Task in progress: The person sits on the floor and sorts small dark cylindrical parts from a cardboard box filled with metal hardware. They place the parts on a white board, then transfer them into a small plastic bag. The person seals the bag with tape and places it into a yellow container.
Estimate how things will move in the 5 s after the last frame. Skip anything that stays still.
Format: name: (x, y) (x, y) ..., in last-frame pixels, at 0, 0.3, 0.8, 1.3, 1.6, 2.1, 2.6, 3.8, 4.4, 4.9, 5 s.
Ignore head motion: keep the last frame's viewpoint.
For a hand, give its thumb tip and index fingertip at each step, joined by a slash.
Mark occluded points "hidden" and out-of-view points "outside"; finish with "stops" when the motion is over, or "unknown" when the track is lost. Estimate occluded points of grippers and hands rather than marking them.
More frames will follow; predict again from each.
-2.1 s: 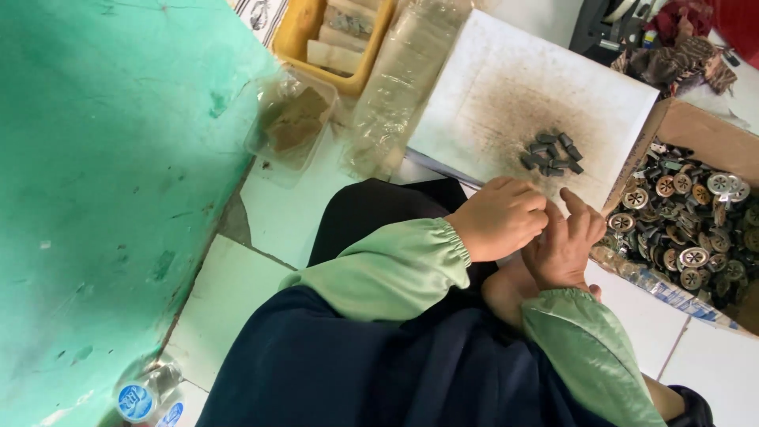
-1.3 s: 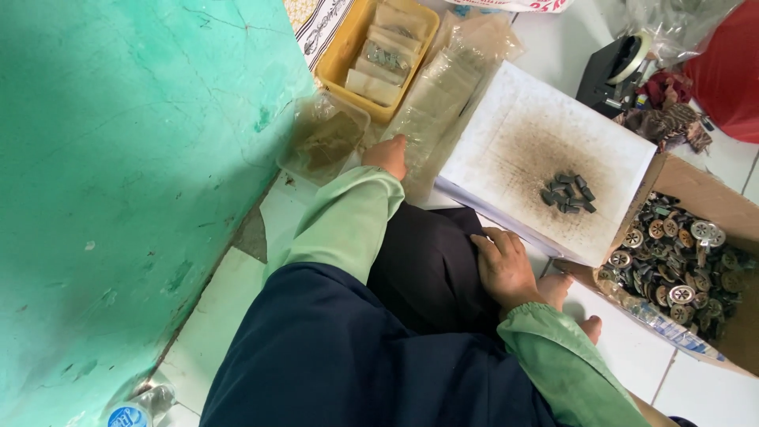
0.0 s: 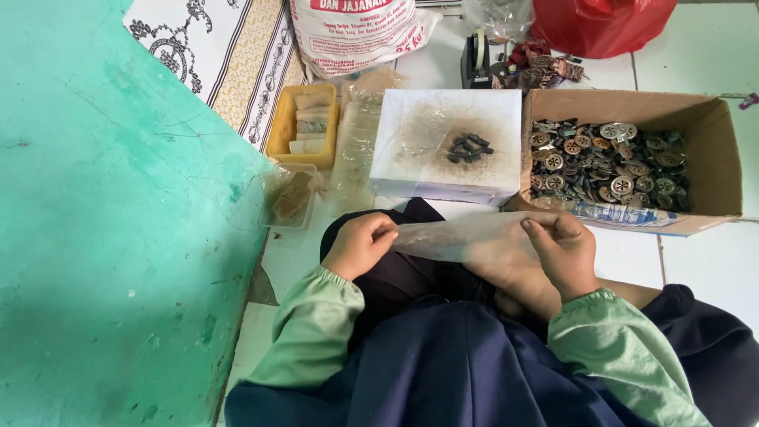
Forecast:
clear plastic bag: (463, 237) (460, 228) (430, 209) (432, 203) (468, 209) (526, 229) (540, 231) (533, 242) (540, 233) (501, 242) (496, 243)
spare clear plastic bag: (420, 135) (420, 135) (404, 141) (354, 152) stops
left hand: (394, 233)/(394, 227) (374, 178)/(363, 170) (363, 181)/(360, 181) (330, 188)/(325, 184) (424, 196)/(421, 178) (464, 225)/(462, 221) (468, 239)/(460, 236) (521, 237)/(529, 214) (525, 213)/(527, 211) (477, 235)/(503, 217) (468, 231)/(490, 211)
right hand: (527, 224)/(531, 217) (521, 230)/(524, 224) (472, 200)/(476, 199) (464, 187)/(472, 184) (509, 205)/(521, 204) (592, 222)/(602, 222) (615, 220)/(623, 222) (550, 242)/(545, 253) (558, 236)/(559, 239) (514, 249)/(512, 255) (513, 248)/(511, 253)

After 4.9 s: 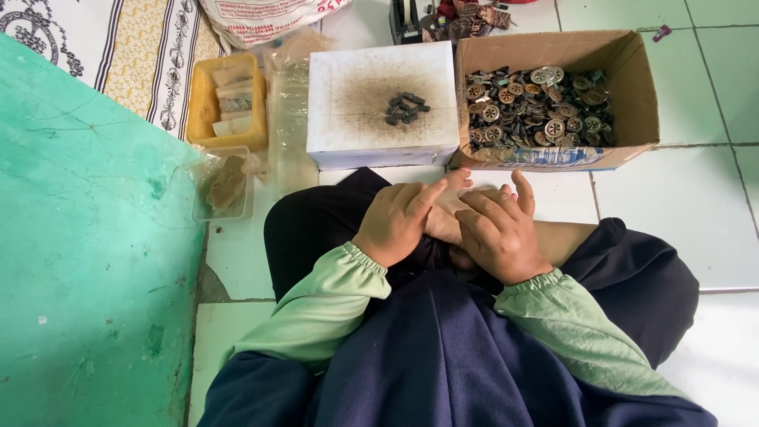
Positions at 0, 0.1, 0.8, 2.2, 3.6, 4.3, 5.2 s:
clear plastic bag: (448, 204) (444, 205) (422, 184) (396, 151) (404, 141) stops
left hand: (424, 200)/(447, 178) (415, 197)/(434, 174) (423, 199)/(427, 194) (388, 143)/(394, 135) (387, 141)/(398, 127) stops
right hand: (462, 209)/(460, 215) (460, 208)/(459, 213) (430, 197)/(436, 204) (425, 121)/(418, 115) (437, 121)/(434, 107) (423, 109)/(421, 101) (432, 111)/(435, 99)

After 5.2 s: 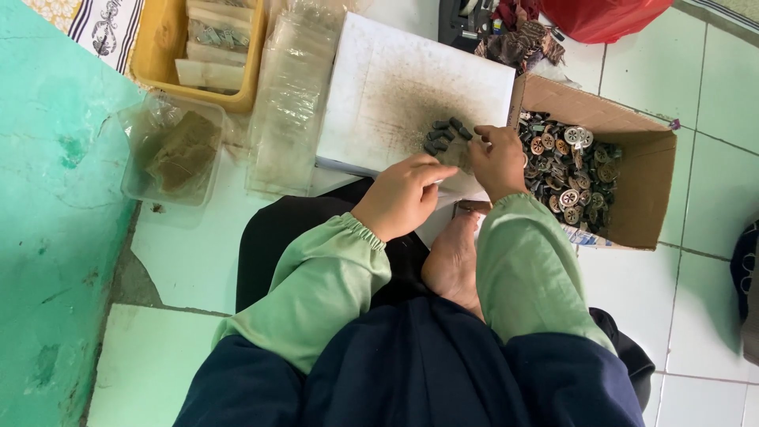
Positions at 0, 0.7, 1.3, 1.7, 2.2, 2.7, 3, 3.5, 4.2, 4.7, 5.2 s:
clear plastic bag: (458, 190) (465, 191) (427, 170) (429, 170) (413, 159) (420, 162) (415, 173) (407, 164) (413, 122) (418, 115) (404, 114)
small dark cylindrical part: hidden hidden (449, 134) (436, 159) hidden hidden hidden hidden hidden hidden hidden
small dark cylindrical part: hidden hidden hidden hidden (450, 144) (406, 161) hidden hidden hidden hidden hidden
small dark cylindrical part: hidden hidden hidden hidden hidden hidden hidden hidden (459, 124) (493, 101) hidden
left hand: (433, 184)/(452, 170) (439, 180)/(460, 166) (405, 164)/(422, 147) (412, 160)/(426, 143) (386, 147)/(402, 129) (390, 148)/(408, 150) (381, 159)/(411, 153) (381, 150)/(401, 136) (387, 115)/(408, 121) (393, 116)/(422, 95) (375, 117)/(398, 86)
right hand: (472, 143)/(478, 130) (484, 157)/(488, 144) (450, 138)/(454, 133) (452, 159)/(455, 143) (446, 150)/(449, 142) (450, 148)/(452, 132) (437, 154)/(434, 148) (432, 151)/(428, 136) (469, 132)/(472, 118) (490, 106)/(497, 93) (465, 96)/(460, 82)

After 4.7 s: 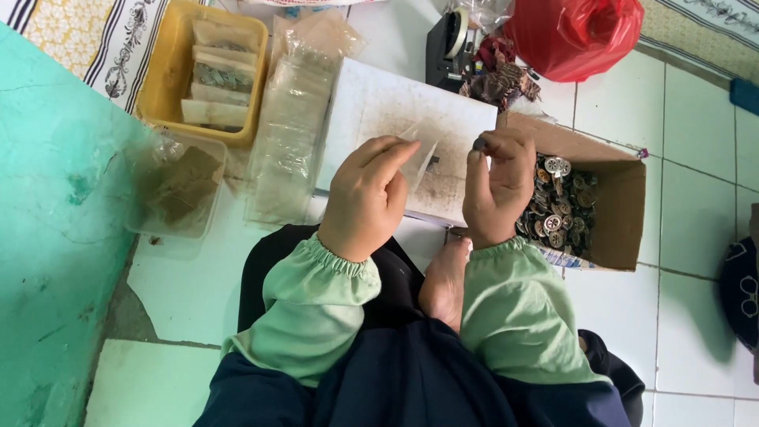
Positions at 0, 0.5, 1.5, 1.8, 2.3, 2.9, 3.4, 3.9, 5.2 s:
clear plastic bag: (415, 160) (403, 161) (406, 198) (388, 186) (415, 201) (507, 352) (535, 380) (533, 373) (518, 344)
small dark cylindrical part: (434, 159) (434, 159) (434, 159) (434, 159) (447, 163) (505, 332) hidden hidden hidden
left hand: (392, 161)/(418, 143) (376, 163)/(397, 137) (384, 190)/(402, 170) (361, 190)/(381, 166) (376, 203)/(402, 182) (492, 302)/(531, 297) (535, 376)/(563, 340) (512, 341)/(533, 316) (485, 335)/(497, 345)
right hand: (478, 149)/(483, 138) (454, 138)/(449, 126) (438, 177)/(408, 178) (449, 158)/(438, 151) (445, 168)/(447, 153) (546, 332)/(531, 328) (577, 371)/(570, 371) (576, 383)/(583, 383) (530, 333)/(541, 325)

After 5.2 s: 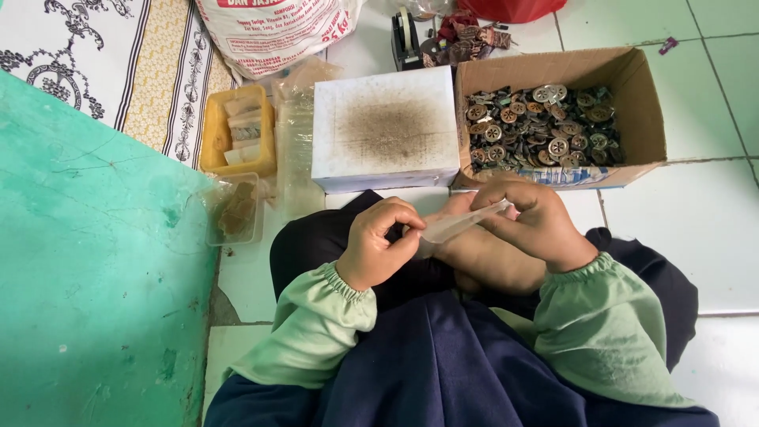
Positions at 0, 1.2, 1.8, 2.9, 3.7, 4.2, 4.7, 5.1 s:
clear plastic bag: (453, 227) (420, 137) (423, 138) (419, 142) stops
bunch of small dark cylindrical parts: hidden (416, 93) (419, 100) (410, 99) stops
left hand: (419, 226)/(423, 226) (400, 159)/(402, 156) (421, 135)/(417, 109) (416, 137)/(410, 111) (410, 125)/(402, 96) (412, 129)/(403, 106) (412, 134)/(408, 108) (411, 128)/(409, 114)
right hand: (471, 218)/(473, 206) (447, 152)/(443, 144) (429, 114)/(430, 95) (424, 112)/(422, 103) (419, 111)/(420, 95) (416, 118)/(417, 98) (422, 116)/(424, 90) (424, 114)/(430, 90)

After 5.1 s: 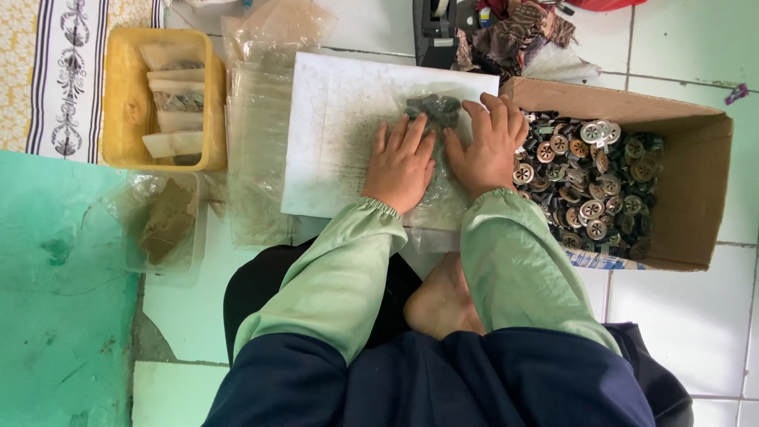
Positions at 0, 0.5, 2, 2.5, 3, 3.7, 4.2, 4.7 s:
clear plastic bag: (435, 170) (434, 175) (429, 186) (428, 182) (425, 173) (425, 175) (426, 174) (433, 178)
bunch of small dark cylindrical parts: (433, 109) (432, 118) (433, 153) (433, 151) (428, 145) (427, 150) (428, 157) (433, 162)
left hand: (432, 158)/(432, 136) (413, 215)/(418, 195) (406, 242)/(402, 243) (407, 221)/(400, 198) (413, 227)/(412, 226) (414, 227)/(409, 223) (409, 211)/(407, 205) (431, 232)/(427, 222)
right hand: (449, 133)/(467, 105) (484, 261)/(489, 245) (444, 250)/(444, 248) (446, 221)/(456, 201) (445, 209)/(456, 192) (445, 228)/(446, 224) (447, 217)/(456, 199) (446, 216)/(460, 211)

